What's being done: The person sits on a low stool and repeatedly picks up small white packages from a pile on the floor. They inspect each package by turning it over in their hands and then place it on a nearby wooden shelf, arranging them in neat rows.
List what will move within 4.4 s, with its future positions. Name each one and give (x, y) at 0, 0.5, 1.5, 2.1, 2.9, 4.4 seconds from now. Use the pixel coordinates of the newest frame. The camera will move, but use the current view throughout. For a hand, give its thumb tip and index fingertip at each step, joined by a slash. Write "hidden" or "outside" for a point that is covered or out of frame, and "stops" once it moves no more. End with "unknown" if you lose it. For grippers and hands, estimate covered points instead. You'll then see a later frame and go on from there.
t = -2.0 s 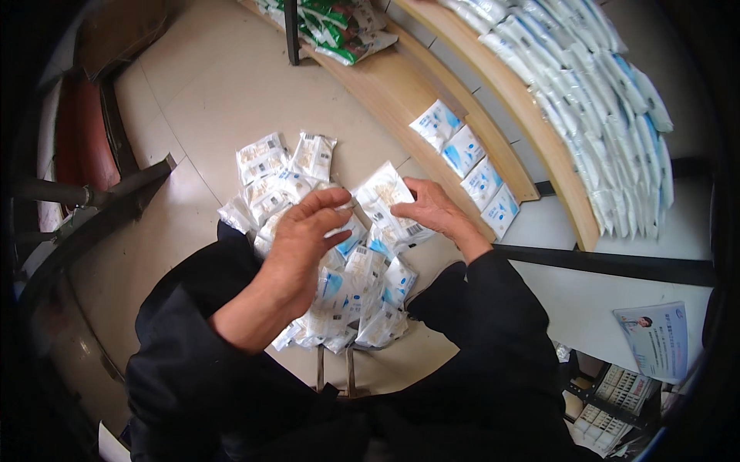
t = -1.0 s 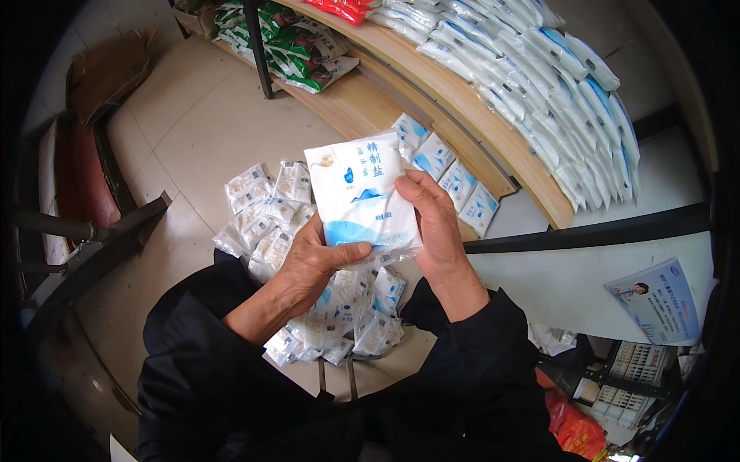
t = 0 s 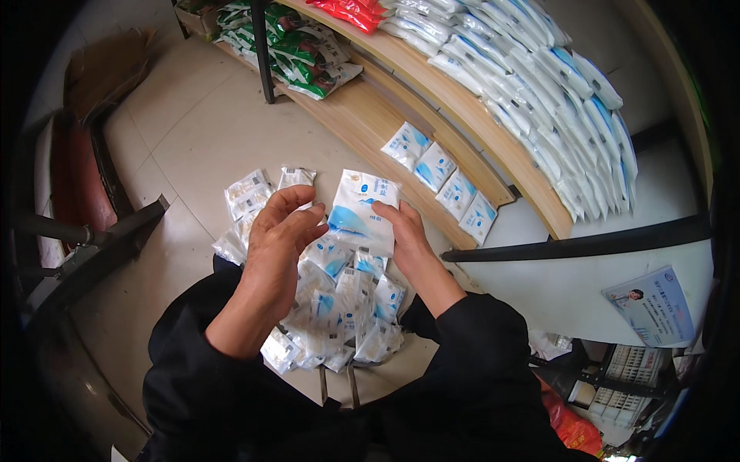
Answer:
white and blue salt packet: (364, 211) (362, 162) (381, 119) stops
left hand: (315, 209)/(313, 194) (251, 199)/(259, 188) (268, 168)/(279, 156) (274, 169)/(286, 158) (271, 177)/(277, 175) (252, 188)/(261, 181)
right hand: (374, 204)/(371, 196) (368, 159)/(370, 153) (380, 141)/(377, 129) (381, 145)/(384, 134) (390, 153)/(389, 142) (331, 257)/(333, 249)

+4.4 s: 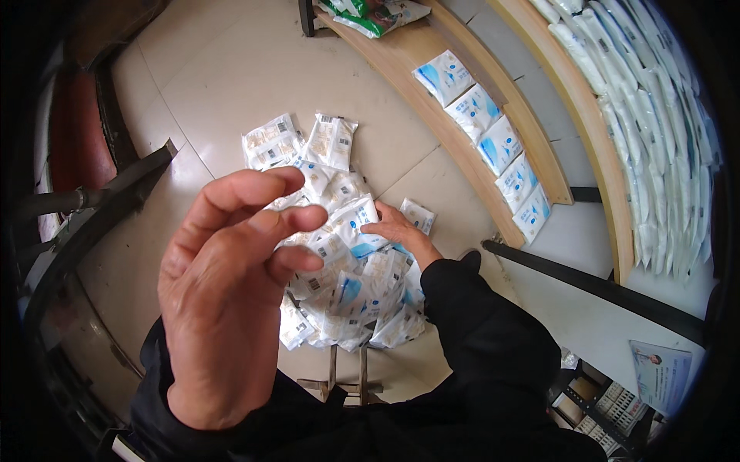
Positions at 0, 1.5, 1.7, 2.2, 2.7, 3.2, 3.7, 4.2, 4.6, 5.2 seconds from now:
white and blue salt packet: (360, 226) (493, 338) (482, 345) (471, 318) (473, 307) (435, 331) (434, 327) (412, 139) (398, 104) (406, 42)
left hand: (258, 208)/(278, 182) (453, 313)/(448, 279) (444, 297)/(438, 272) (426, 255)/(414, 228) (406, 226)/(406, 212) (377, 205)/(401, 210) (383, 195)/(407, 202) (230, 180)/(273, 139) (187, 151)/(242, 142) (237, 129)/(273, 114)
right hand: (362, 227)/(365, 215) (482, 233)/(456, 224) (480, 233)/(449, 223) (468, 243)/(440, 215) (448, 271)/(429, 226) (430, 289)/(398, 248) (430, 252)/(397, 218) (417, 130)/(409, 119) (407, 101)/(410, 93) (400, 77)/(413, 61)

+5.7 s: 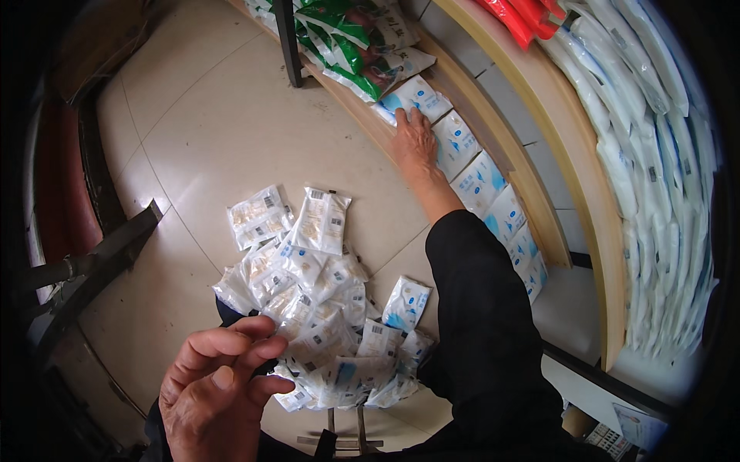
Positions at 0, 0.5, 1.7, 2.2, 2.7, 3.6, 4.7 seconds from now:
right hand: (402, 131)/(400, 114) (401, 132)/(404, 119) (391, 130)/(400, 104) (394, 126)/(410, 110) (404, 128)/(411, 114) (369, 218)/(362, 203) (357, 435)/(357, 433)

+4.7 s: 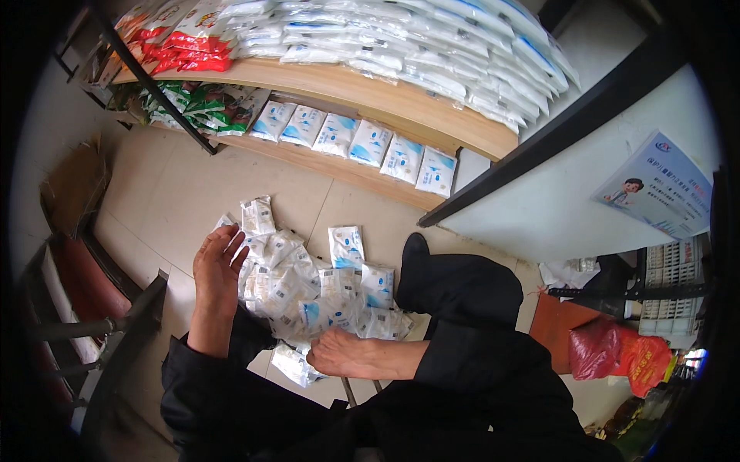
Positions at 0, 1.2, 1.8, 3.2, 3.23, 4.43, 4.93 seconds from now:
white and blue salt packet: (321, 313) (321, 313) (327, 312) (308, 299) (302, 292) (302, 254) (249, 231)
left hand: (223, 237)/(230, 229) (200, 223)/(213, 214) (195, 224)/(208, 215) (198, 219)/(211, 209) (197, 220)/(210, 210) (297, 258)/(311, 238) (217, 220)/(251, 213)
right hand: (331, 358)/(329, 355) (363, 354)/(360, 351) (336, 308)/(329, 291) (326, 311)/(325, 296) (318, 304)/(316, 288) (305, 185)/(303, 168) (257, 295)/(237, 261)

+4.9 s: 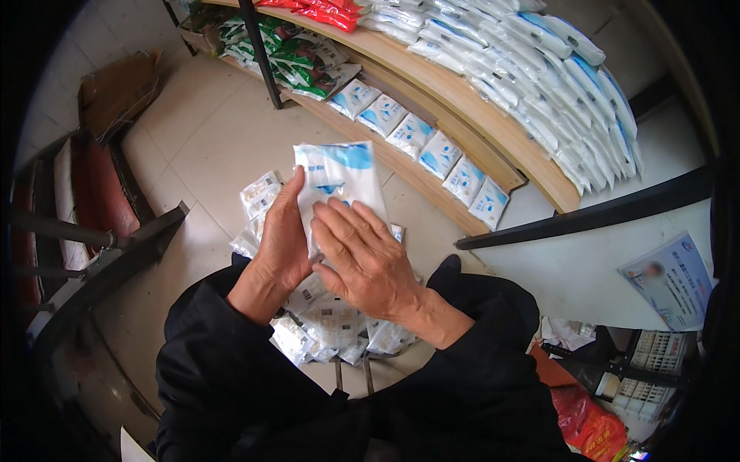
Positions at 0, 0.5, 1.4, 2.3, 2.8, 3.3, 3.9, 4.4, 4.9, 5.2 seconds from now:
white and blue salt packet: (340, 196) (321, 180) (377, 215) (396, 192) (349, 158) (341, 188) (374, 220) (374, 224) stops
left hand: (305, 173)/(342, 179) (291, 162)/(325, 159) (366, 214)/(384, 199) (337, 189)/(359, 188) (276, 168)/(315, 142) (310, 173)/(330, 156) (357, 207)/(364, 183) (348, 202)/(363, 186) (345, 205)/(362, 187) unknown
right hand: (322, 264)/(317, 222) (331, 272)/(318, 241) (411, 170)/(374, 173) (459, 161)/(429, 147) (397, 201)/(386, 170) (397, 194)/(380, 180) (425, 175)/(415, 187) (432, 174)/(419, 189) stops

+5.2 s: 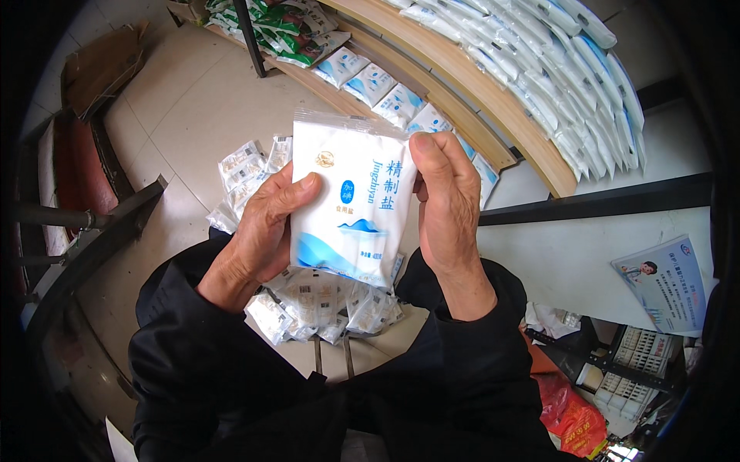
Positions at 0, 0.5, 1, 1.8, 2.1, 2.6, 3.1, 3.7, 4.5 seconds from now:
white and blue salt packet: (349, 198) (349, 198) (349, 199) (350, 198) (350, 197) (332, 176) (343, 189) (305, 153) (303, 184)
right hand: (422, 139)/(406, 164) (423, 138)/(405, 162) (422, 140)/(405, 164) (422, 140)/(404, 164) (425, 140)/(401, 160) (363, 171)/(368, 137) (342, 168)/(359, 121) (353, 183)/(360, 142) (309, 185)/(306, 132)

